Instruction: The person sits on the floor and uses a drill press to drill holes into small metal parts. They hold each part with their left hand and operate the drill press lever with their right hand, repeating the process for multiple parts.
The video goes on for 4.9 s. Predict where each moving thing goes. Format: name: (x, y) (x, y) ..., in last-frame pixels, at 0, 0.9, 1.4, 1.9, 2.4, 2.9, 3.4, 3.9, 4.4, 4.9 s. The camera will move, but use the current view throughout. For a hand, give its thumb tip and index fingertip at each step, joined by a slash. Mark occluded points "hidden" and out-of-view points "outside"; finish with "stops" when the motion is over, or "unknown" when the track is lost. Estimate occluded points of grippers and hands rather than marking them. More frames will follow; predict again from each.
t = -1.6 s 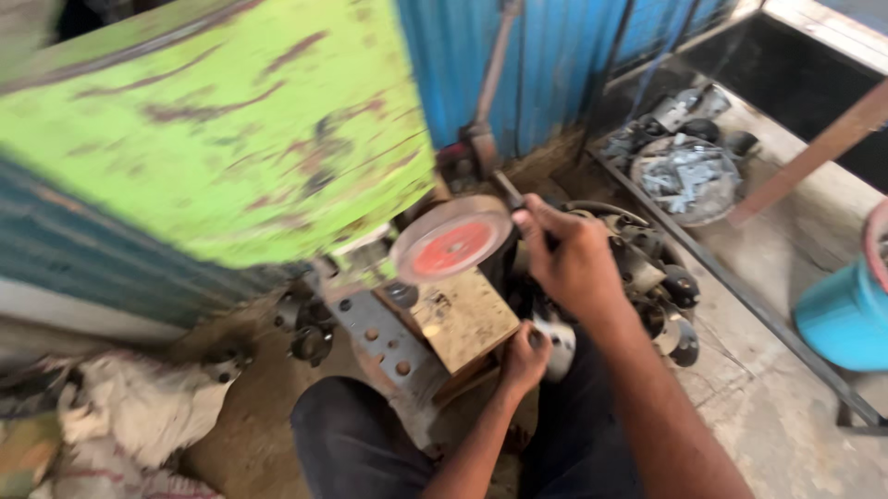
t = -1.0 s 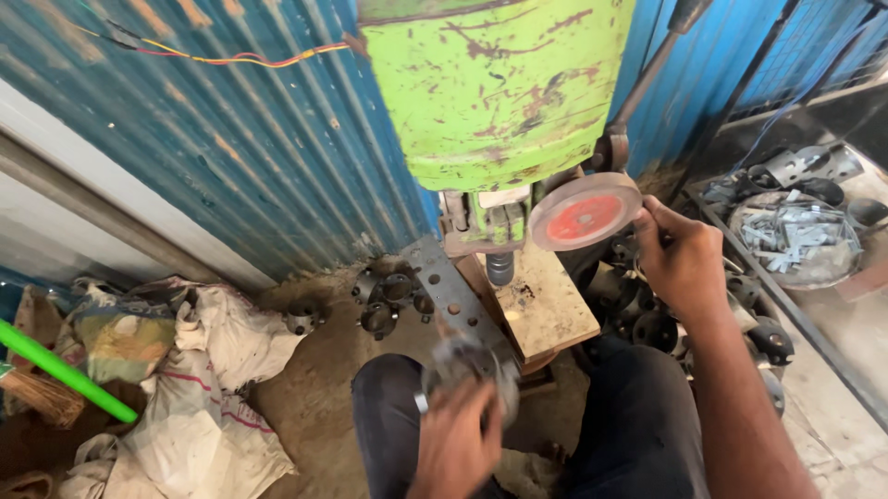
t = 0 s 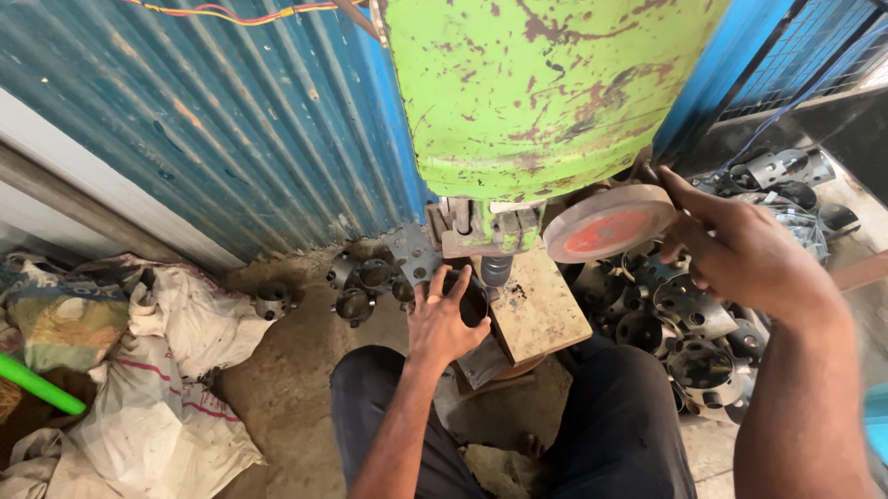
right hand: (686, 227)/(668, 170) (669, 218)/(653, 165) (657, 225)/(638, 199) (674, 216)/(658, 169) (663, 226)/(645, 192) (656, 223)/(640, 235) stops

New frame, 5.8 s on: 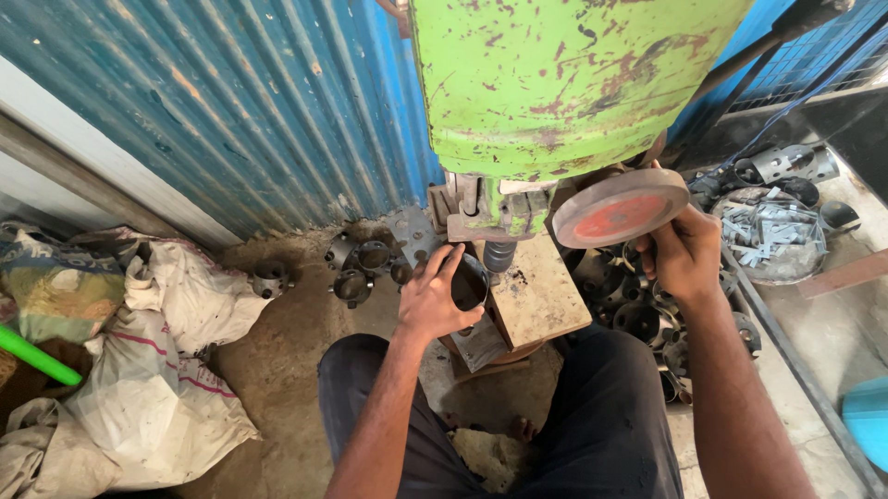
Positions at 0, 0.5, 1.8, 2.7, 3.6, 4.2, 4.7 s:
left hand: (477, 311)/(459, 245) (477, 311)/(460, 245) (479, 312)/(459, 244) (476, 308)/(454, 244) (480, 309)/(433, 251) stops
right hand: (654, 205)/(638, 214) (654, 204)/(638, 213) (656, 207)/(643, 222) (670, 219)/(650, 216) (656, 171)/(643, 144) (649, 186)/(635, 164) (641, 171)/(630, 153)

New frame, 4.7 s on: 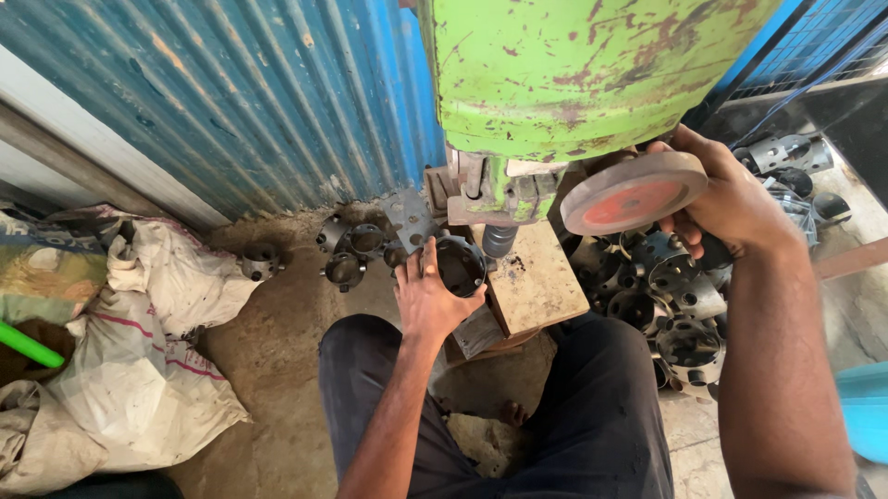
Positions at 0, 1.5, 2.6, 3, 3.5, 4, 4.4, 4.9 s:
right hand: (650, 155)/(638, 136) (648, 151)/(628, 156) (650, 150)/(626, 157) (648, 152)/(627, 160) (646, 165)/(627, 158) (649, 170)/(630, 140) stops

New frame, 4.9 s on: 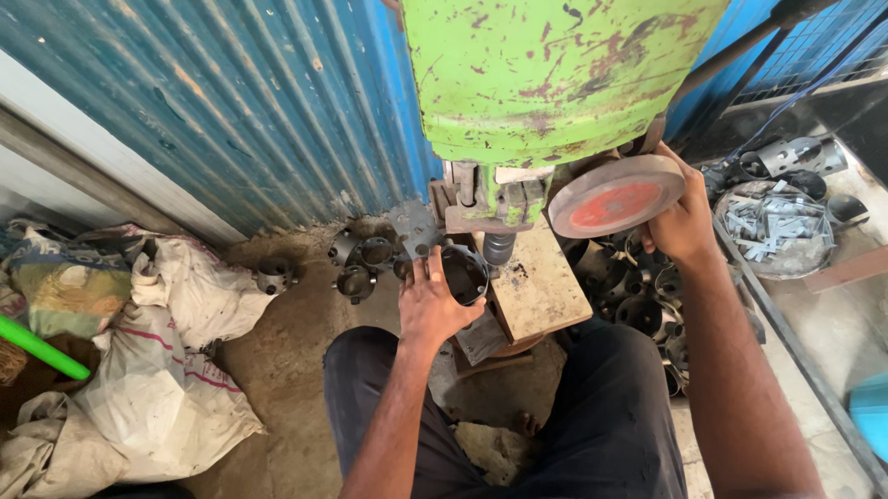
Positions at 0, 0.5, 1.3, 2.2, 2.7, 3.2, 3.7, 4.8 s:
left hand: (479, 302)/(431, 244) (481, 303)/(436, 239) (479, 303)/(436, 242) (484, 293)/(418, 242) (487, 307)/(443, 235) (480, 304)/(453, 238) stops
right hand: (643, 174)/(624, 148) (641, 175)/(628, 142) (640, 176)/(625, 146) (665, 174)/(636, 145) (656, 170)/(638, 175) (666, 184)/(631, 172) (669, 186)/(631, 172) (653, 193)/(625, 170)

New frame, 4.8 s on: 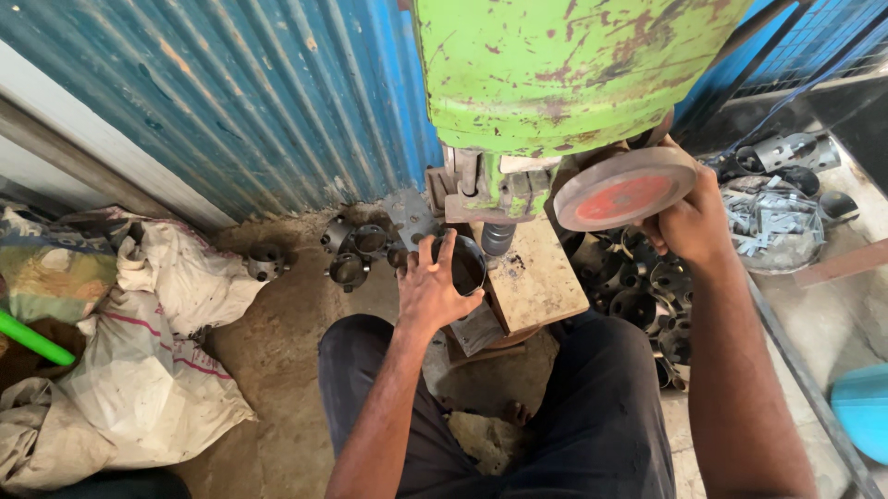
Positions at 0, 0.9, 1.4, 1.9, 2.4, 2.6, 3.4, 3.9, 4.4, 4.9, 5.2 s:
left hand: (479, 297)/(450, 231) (477, 299)/(449, 231) (477, 302)/(449, 235) (478, 298)/(449, 232) (477, 299)/(450, 233) (477, 298)/(449, 233) (477, 299)/(448, 233) (476, 298)/(449, 233) (476, 297)/(449, 232) (484, 292)/(429, 240) (475, 306)/(433, 232)
right hand: (657, 189)/(630, 165) (651, 180)/(636, 133) (654, 190)/(647, 136) (654, 186)/(645, 128) (651, 183)/(642, 129) (659, 186)/(643, 135) (649, 185)/(627, 161) (651, 186)/(629, 155) (637, 182)/(619, 175) (664, 151)/(646, 173) (667, 153)/(647, 170)

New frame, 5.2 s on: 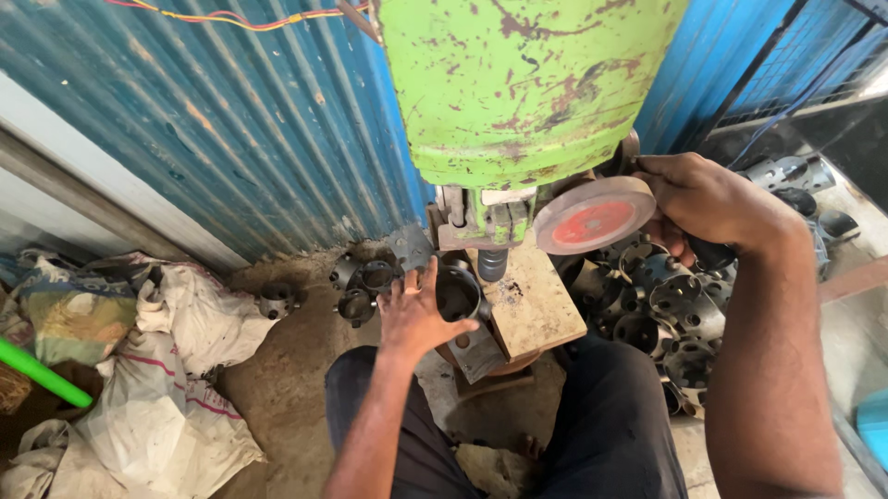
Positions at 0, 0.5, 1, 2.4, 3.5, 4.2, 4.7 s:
right hand: (643, 177)/(628, 192) (637, 181)/(623, 199) (633, 179)/(622, 195) (654, 197)/(619, 193) (638, 207)/(611, 198) stops

